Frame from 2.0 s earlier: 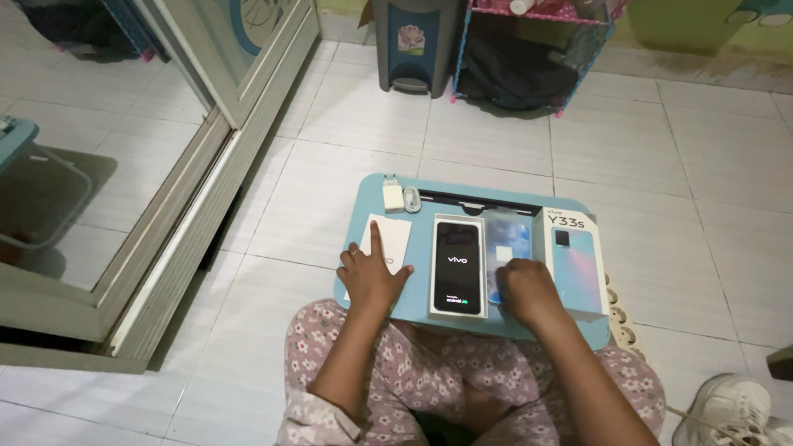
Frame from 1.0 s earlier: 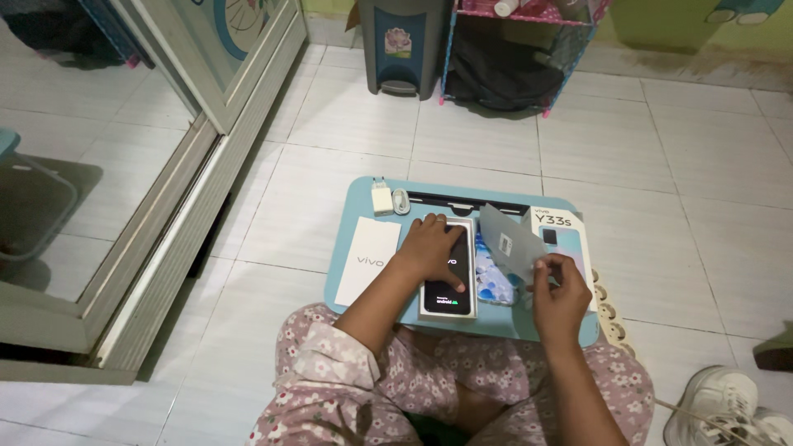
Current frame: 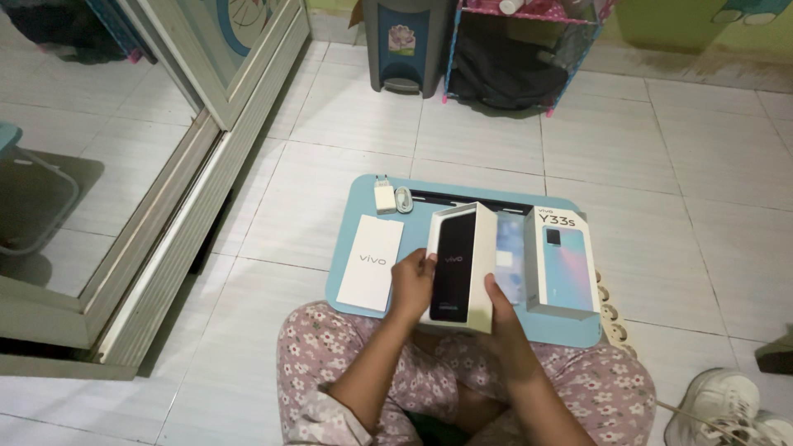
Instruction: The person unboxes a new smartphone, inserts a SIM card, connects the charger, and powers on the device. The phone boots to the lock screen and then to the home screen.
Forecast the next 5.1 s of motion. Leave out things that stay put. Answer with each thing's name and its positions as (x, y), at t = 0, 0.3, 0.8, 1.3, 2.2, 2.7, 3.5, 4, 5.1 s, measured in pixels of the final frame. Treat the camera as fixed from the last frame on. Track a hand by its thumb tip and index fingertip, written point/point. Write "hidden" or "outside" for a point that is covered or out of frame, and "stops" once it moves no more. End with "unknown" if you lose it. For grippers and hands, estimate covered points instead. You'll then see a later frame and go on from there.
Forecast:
vivo smartphone: (454, 266) (446, 273) (434, 267) (414, 259) (405, 251) (369, 251) (372, 265) (381, 284) (354, 269)
white phone box tray: (462, 269) (466, 270) (473, 264) (454, 263) (429, 264) stops
translucent plastic sleeve: (509, 258) (509, 258) (509, 258) (509, 258) (509, 258) (509, 258) (497, 259) (430, 257) (432, 252)
left hand: (434, 254)/(435, 257) (434, 254)/(433, 237) (414, 248)/(445, 247) (402, 257)/(416, 245) (390, 255)/(403, 236) (353, 255)/(362, 230) (340, 247)/(389, 238) (369, 266)/(400, 256) (340, 255)/(360, 258)
right hand: (490, 281)/(462, 273) (476, 279)/(459, 263) (485, 266)/(460, 260) (488, 267)/(469, 256) (471, 270)/(476, 252) (440, 257)/(433, 243) (488, 295)/(485, 284) (440, 298)/(432, 286) (444, 278)/(438, 274)

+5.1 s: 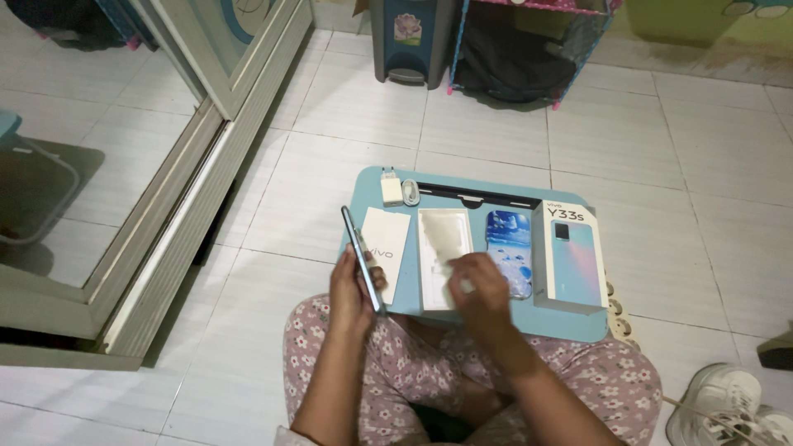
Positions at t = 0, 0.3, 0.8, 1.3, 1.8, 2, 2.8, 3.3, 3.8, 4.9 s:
vivo smartphone: (362, 260) (364, 258) (373, 265) stops
translucent plastic sleeve: (444, 243) (517, 215) (509, 242) stops
white USB cable: (410, 192) (410, 192) (410, 192) (401, 188) (414, 246) (431, 274) (467, 280) (475, 289) (503, 284) (487, 272)
left hand: (348, 245)/(367, 248) (351, 251)/(343, 234) (358, 257)/(348, 235) (362, 260)/(349, 239) (400, 238)/(409, 222) (420, 245)/(446, 249) (453, 260)/(472, 235) (476, 267)/(481, 229) (489, 287)/(505, 259) (455, 251)/(464, 241)
right hand: (453, 270)/(448, 266) (539, 251)/(542, 241) (464, 224)/(467, 221) (404, 203)/(407, 180) (421, 258)/(414, 229) (436, 304)/(432, 247) (459, 299)/(476, 256) (483, 297)/(475, 275) (522, 299)/(515, 280) (496, 263)/(491, 267)

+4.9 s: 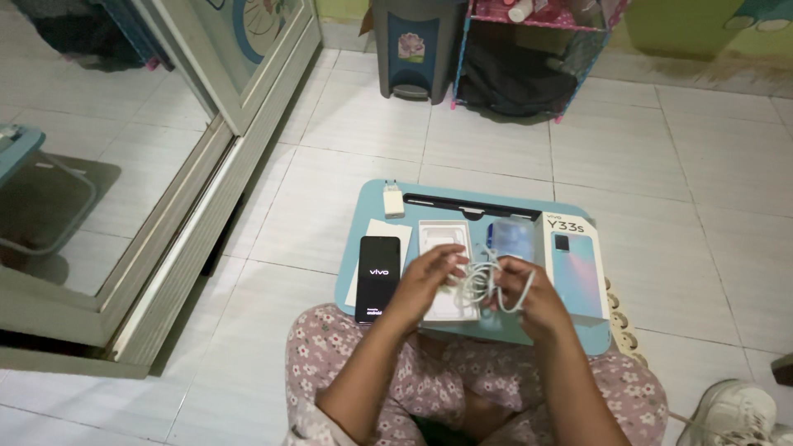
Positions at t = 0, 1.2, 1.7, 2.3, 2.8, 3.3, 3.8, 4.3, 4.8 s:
translucent plastic sleeve: (512, 248) (507, 258) (463, 253) (438, 264) (444, 268) stops
white USB cable: (483, 281) (379, 404) (373, 402) (377, 389) (388, 415) (388, 415) (434, 427) (485, 287) (480, 277)
white charger adapter: (393, 201) (393, 201) (393, 201) (393, 201) (393, 201) (393, 201) (399, 209) (414, 180) (418, 213)
left hand: (453, 261)/(462, 252) (389, 369)/(408, 367) (390, 381)/(384, 389) (389, 395)/(388, 357) (385, 388)/(370, 339) (379, 227)/(378, 217) (390, 208)/(402, 193) (424, 191)/(410, 175) (402, 205)/(445, 216)
right hand: (493, 273)/(489, 277) (502, 313)/(500, 274) (476, 282)/(473, 272) (431, 323)/(433, 288) (461, 290)/(463, 279) (510, 293)/(503, 286) (457, 439)/(438, 413) (535, 267)/(525, 265) (523, 219)/(518, 210)

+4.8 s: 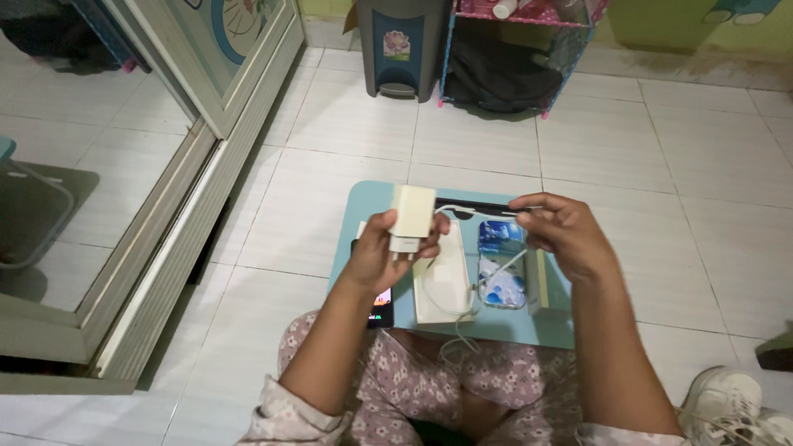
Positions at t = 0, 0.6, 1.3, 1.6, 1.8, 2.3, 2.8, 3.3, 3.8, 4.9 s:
white USB cable: (477, 282) (466, 207) (504, 235) (510, 257) (507, 253) (501, 265) (509, 229) (498, 229) (501, 234) (521, 295)
white charger adapter: (411, 217) (300, 216) (439, 260) (456, 264) (457, 265) (462, 271) (466, 285) (465, 287) (471, 250) (605, 280)
left hand: (394, 210)/(438, 218) (269, 211)/(331, 217) (444, 283)/(432, 243) (455, 283)/(440, 244) (457, 283)/(441, 244) (465, 289)/(447, 250) (475, 307)/(458, 257) (473, 308)/(460, 261) (475, 268)/(465, 238) (509, 329)/(511, 282)
right hand: (518, 219)/(513, 209) (610, 219)/(618, 195) (606, 208)/(610, 202) (505, 262)/(509, 246) (496, 260)/(504, 248) (499, 264)/(505, 253) (511, 277)/(525, 275) (497, 282)/(509, 279) (521, 284)/(506, 262) (589, 277)/(602, 276)

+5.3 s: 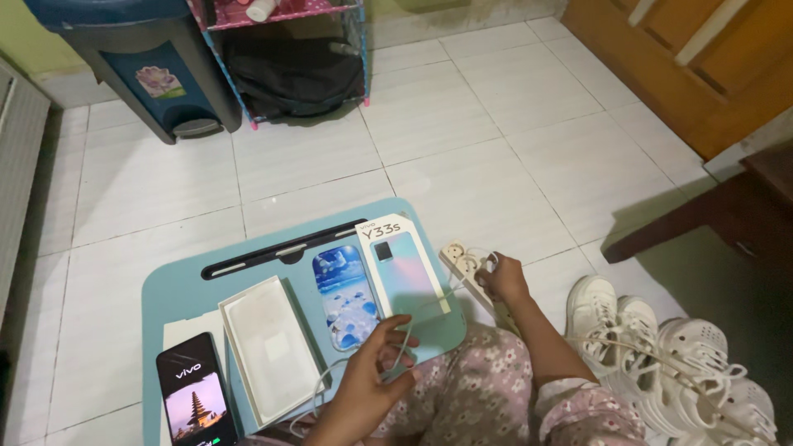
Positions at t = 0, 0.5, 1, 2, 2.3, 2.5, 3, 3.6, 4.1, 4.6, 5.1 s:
vivo smartphone: (196, 398) (196, 398) (218, 365) (155, 382) (226, 364) (279, 356) (349, 324) (373, 313) (345, 337) (224, 371) (192, 379)
white vivo card packet: (196, 327) (196, 327) (196, 327) (196, 327) (196, 327) (197, 351) (201, 343) (286, 326) (279, 336) (289, 330) (289, 330)
white USB cable: (406, 332) (379, 362) outside outside outside stops
white charger adapter: (487, 269) (535, 291) (468, 324) stops
Y33s box lid: (401, 269) (401, 269) (401, 269) (401, 269) (401, 269) (401, 269) (401, 269) (401, 269) (401, 269) (402, 282) (383, 259)
left hand: (414, 380)/(410, 322) (445, 368)/(446, 319) (247, 346)/(219, 318) (225, 377)/(146, 335) (283, 385)/(219, 331) (229, 348)/(203, 321) (242, 352)/(173, 316) (326, 337)/(274, 300) (306, 332)/(281, 302) (205, 388)/(262, 327) (156, 396)/(224, 341)
right hand: (479, 271)/(488, 261) (521, 307)/(543, 277) (408, 359)/(402, 332) (313, 339)/(313, 326) (290, 335)/(272, 319) (327, 323)/(306, 306) (390, 299)/(371, 281) (413, 295)/(398, 275) (385, 310)/(364, 297) (391, 290)/(417, 244) (393, 288)/(435, 226)

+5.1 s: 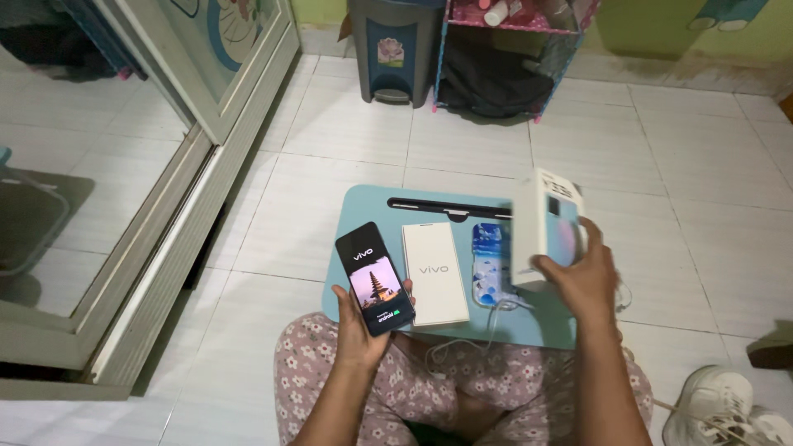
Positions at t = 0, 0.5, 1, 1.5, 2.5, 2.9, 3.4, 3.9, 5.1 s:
vivo smartphone: (374, 279) (344, 284) (347, 283) (358, 281) (374, 272) (442, 259) (462, 259) (462, 265) (465, 243)
Y33s box lid: (554, 229) (433, 263) (418, 270) (418, 275) (394, 257) stops
blue patterned phone case: (492, 265) (492, 265) (492, 265) (492, 265) (489, 254) (508, 251) (495, 257) (493, 265) (473, 244)
left hand: (332, 288)/(377, 267) (301, 296)/(345, 269) (308, 295)/(349, 267) (316, 292)/(357, 265) (338, 274)/(378, 258) (407, 255)/(425, 242) (436, 256)/(453, 250) (440, 260)/(446, 251) (451, 285)/(445, 271)
right hand: (535, 264)/(585, 222) (420, 300)/(447, 247) (409, 308)/(437, 256) (406, 316)/(436, 263) (467, 270)/(499, 243) (531, 257)/(510, 236) (502, 266)/(492, 238) (498, 270)/(494, 237) (479, 292)/(477, 257)

